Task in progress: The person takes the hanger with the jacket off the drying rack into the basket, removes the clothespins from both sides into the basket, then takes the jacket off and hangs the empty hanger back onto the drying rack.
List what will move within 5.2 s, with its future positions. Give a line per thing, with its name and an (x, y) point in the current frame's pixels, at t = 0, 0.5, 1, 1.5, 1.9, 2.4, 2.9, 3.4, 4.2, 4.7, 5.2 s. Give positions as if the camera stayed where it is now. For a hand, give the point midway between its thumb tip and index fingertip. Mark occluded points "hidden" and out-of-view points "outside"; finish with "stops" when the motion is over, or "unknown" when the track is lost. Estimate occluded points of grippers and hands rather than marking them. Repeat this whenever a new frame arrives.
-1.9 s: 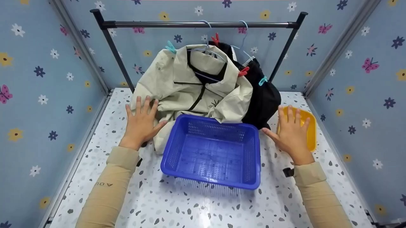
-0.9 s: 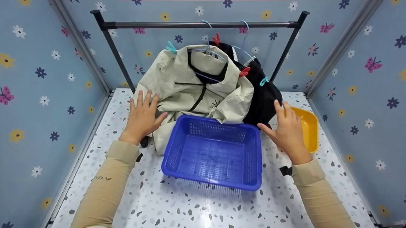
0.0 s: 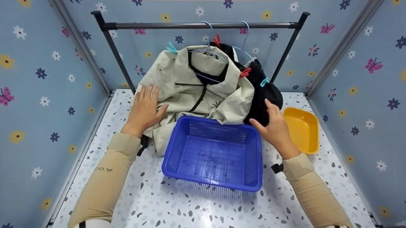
turquoise clothespin: (171, 49) (171, 49) (171, 49) (171, 49) (171, 49) (171, 49) (171, 49) (172, 49) (167, 53) (165, 54) (160, 56)
left hand: (158, 92) (157, 89) (158, 83) (157, 74) (153, 68) (152, 66) (146, 69) (148, 75) (148, 80) (147, 68) (149, 58)
right hand: (253, 107) (249, 105) (247, 101) (245, 96) (244, 93) (242, 90) (240, 90) (240, 88) (238, 82) stops

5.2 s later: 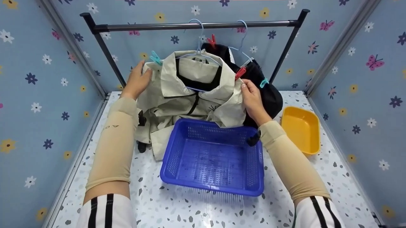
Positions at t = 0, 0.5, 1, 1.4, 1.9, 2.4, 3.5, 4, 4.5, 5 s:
beige jacket: (191, 97) (191, 97) (190, 96) (190, 92) (189, 93) (189, 100) (191, 118) (192, 122) stops
light blue hanger: (199, 54) (198, 52) (198, 49) (197, 42) (196, 42) (198, 54) (216, 92) (219, 111) (218, 125) (217, 123)
red clothespin: (240, 73) (240, 72) (241, 68) (242, 63) (243, 62) (247, 71) (261, 106) (261, 123) (260, 134) (259, 131)
turquoise clothespin: (155, 58) (154, 58) (152, 55) (151, 49) (147, 50) (147, 64) (168, 103) (173, 122) (175, 136) (175, 134)
left hand: (144, 60) (144, 63) (143, 60) (141, 54) (139, 56) (139, 70) (158, 108) (163, 127) (165, 140) (166, 140)
right hand: (234, 81) (235, 80) (235, 76) (235, 71) (237, 70) (240, 80) (255, 111) (256, 130) (255, 137) (254, 136)

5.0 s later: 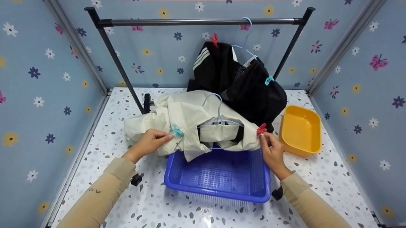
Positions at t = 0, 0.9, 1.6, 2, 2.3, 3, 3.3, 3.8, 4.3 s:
red clothespin: (261, 129) (260, 123) (259, 124) (260, 124) (261, 124) (260, 124) (261, 124) (267, 122) (274, 122)
right hand: (256, 134) (254, 127) (254, 127) (254, 123) (257, 120) (256, 120) (259, 119) (267, 117) (271, 117)

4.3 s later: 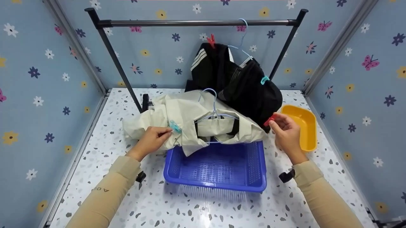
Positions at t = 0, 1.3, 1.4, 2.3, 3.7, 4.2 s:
red clothespin: (270, 120) (293, 116) (293, 116) (293, 127) (285, 138) (286, 140)
right hand: (267, 116) (287, 112) (288, 112) (284, 123) (280, 135) (282, 133)

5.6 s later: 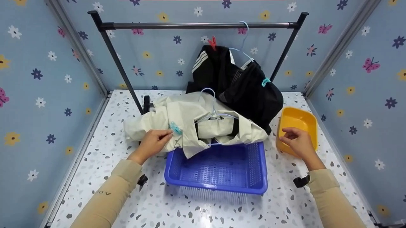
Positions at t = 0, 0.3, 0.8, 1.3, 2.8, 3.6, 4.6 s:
beige jacket: (192, 120) (192, 121) (192, 121) (192, 120) (192, 120) (190, 121) (193, 108)
light blue hanger: (214, 114) (214, 114) (214, 113) (214, 113) (214, 113) (214, 105) (216, 116)
right hand: (276, 131) (272, 129) (263, 123) (253, 119) (211, 117) (191, 117) (170, 122)

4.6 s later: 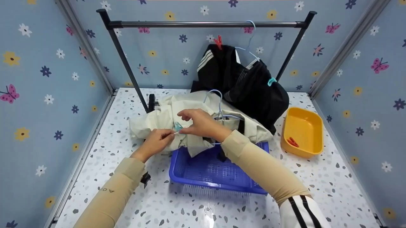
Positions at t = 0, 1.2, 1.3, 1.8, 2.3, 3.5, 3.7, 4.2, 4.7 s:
beige jacket: (198, 106) (197, 110) (197, 110) (199, 106) (197, 104) (196, 119) stops
light blue hanger: (221, 115) (220, 116) (220, 116) (220, 115) (220, 115) (219, 101) (220, 100) (218, 116) (219, 115)
turquoise clothespin: (178, 127) (178, 128) (178, 127) (179, 120) (183, 117) (206, 112) (212, 111) (223, 109) (237, 107)
right hand: (175, 121) (173, 126) (173, 126) (173, 119) (178, 116) (201, 111) (206, 110) (218, 108) (232, 106)

